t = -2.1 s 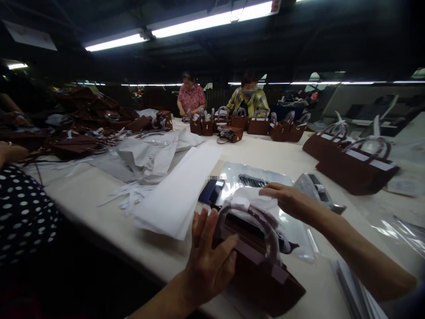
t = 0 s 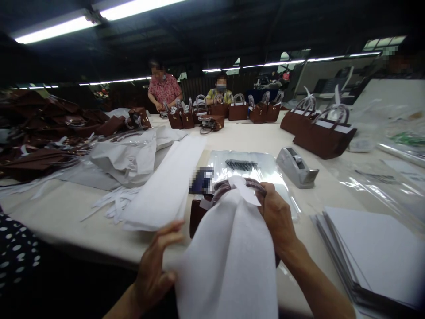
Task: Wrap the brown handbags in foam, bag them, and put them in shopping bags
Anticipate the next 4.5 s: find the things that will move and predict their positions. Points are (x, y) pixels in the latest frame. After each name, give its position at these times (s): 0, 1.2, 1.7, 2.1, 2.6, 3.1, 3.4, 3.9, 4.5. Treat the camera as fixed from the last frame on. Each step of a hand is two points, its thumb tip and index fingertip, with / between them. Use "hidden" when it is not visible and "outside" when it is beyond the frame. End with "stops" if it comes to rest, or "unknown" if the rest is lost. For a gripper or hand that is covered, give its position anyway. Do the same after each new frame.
white foam sheet: (229, 257) hidden (263, 224) (238, 227) (226, 228) (232, 213) (244, 207) (249, 216) (252, 216)
brown leather handbag: (229, 226) (249, 229) (244, 231) (240, 233) (233, 226) (238, 216) (242, 214) (248, 223) (250, 223)
right hand: (259, 192)/(258, 187) (257, 227)/(261, 204) (259, 224)/(263, 205) (263, 221)/(272, 209) (261, 220)/(263, 201) (262, 203)/(264, 193) (262, 191)/(260, 188) (287, 207)/(283, 205) (287, 256)/(290, 256)

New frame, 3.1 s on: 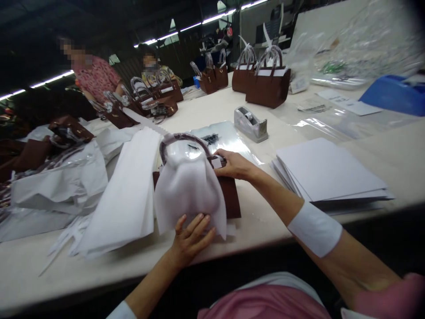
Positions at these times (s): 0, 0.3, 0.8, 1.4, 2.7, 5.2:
white foam sheet: (191, 195) (192, 186) (201, 192) (203, 191) (204, 195) hidden
left hand: (206, 231)/(214, 231) (207, 219)/(212, 222) (209, 215)/(213, 216) (210, 216)/(226, 194) (233, 224)/(241, 209) unknown
right hand: (211, 174)/(213, 163) (209, 162)/(211, 160) (232, 168)/(232, 168) (240, 212)/(242, 210) (248, 192)/(245, 183) (255, 133)/(259, 136)

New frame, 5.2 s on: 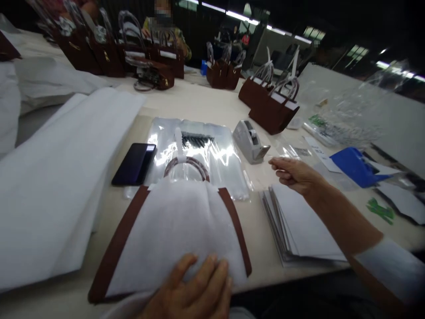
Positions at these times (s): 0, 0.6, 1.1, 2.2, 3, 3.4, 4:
white foam sheet: hidden (176, 240) (180, 245) (181, 260) (177, 293) (174, 292) (154, 290)
brown leather handbag: hidden (172, 249) (176, 254) (183, 268) (164, 309) (154, 305) (146, 297)
piece of clear tape: (267, 163) (238, 296) (244, 318) hidden hidden hidden hidden
right hand: (270, 167)/(272, 172) (243, 297)/outside outside/(259, 304) (235, 318)/(225, 284) (138, 317)/(119, 279) (147, 305)/(132, 266) outside

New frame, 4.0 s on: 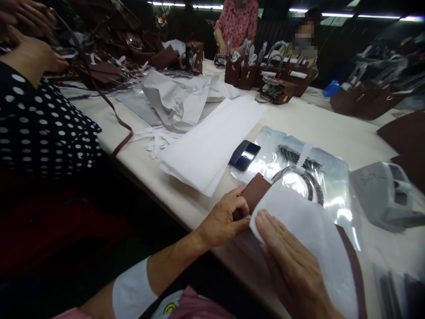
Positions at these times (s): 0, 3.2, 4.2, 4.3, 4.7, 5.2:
white foam sheet: (305, 235) hidden (296, 227) (295, 226) (296, 228) (301, 232)
brown leather handbag: (296, 235) hidden (294, 226) (294, 226) (295, 227) (300, 232)
piece of clear tape: hidden (423, 223) (254, 229) (252, 231) (249, 239) hidden
right hand: (267, 247)/(261, 223) outside (257, 239)/(244, 231) (256, 240)/(243, 232) (255, 244)/(243, 237) (252, 257)/(245, 246)

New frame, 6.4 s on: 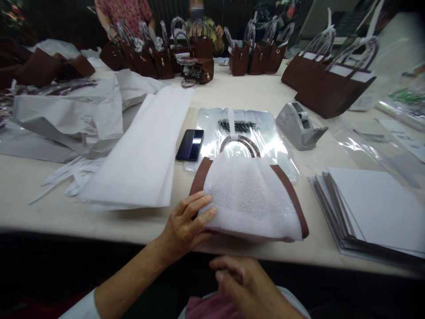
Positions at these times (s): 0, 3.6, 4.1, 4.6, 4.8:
white foam sheet: (247, 197) hidden hidden (394, 171) (394, 171)
brown leather handbag: (247, 197) hidden hidden (390, 155) (390, 155)
dark blue smartphone: (190, 145) (188, 138) (193, 137) (188, 141) (187, 144)
left hand: (213, 230)/(215, 213) (196, 145)/(182, 133) (202, 145)/(188, 129) (201, 145)/(189, 134) (226, 168)/(223, 149)

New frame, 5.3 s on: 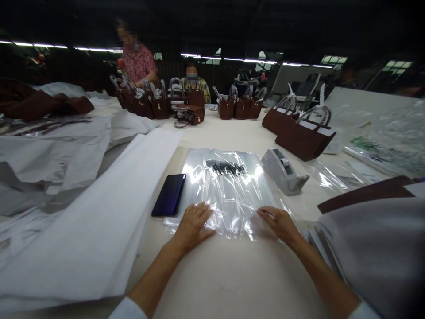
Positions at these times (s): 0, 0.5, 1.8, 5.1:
white foam sheet: (382, 248) (382, 248) (382, 248) outside
brown leather handbag: (375, 222) (375, 222) (375, 222) (266, 302)
clear plastic bag with black print: (227, 191) (227, 192) (229, 196) (238, 201)
left hand: (214, 231)/(214, 212) (199, 207)/(203, 205) (236, 252)/(232, 233) (269, 239)/(253, 232)
right hand: (259, 212)/(257, 216) (249, 235)/(251, 207) (252, 245)/(260, 251) outside

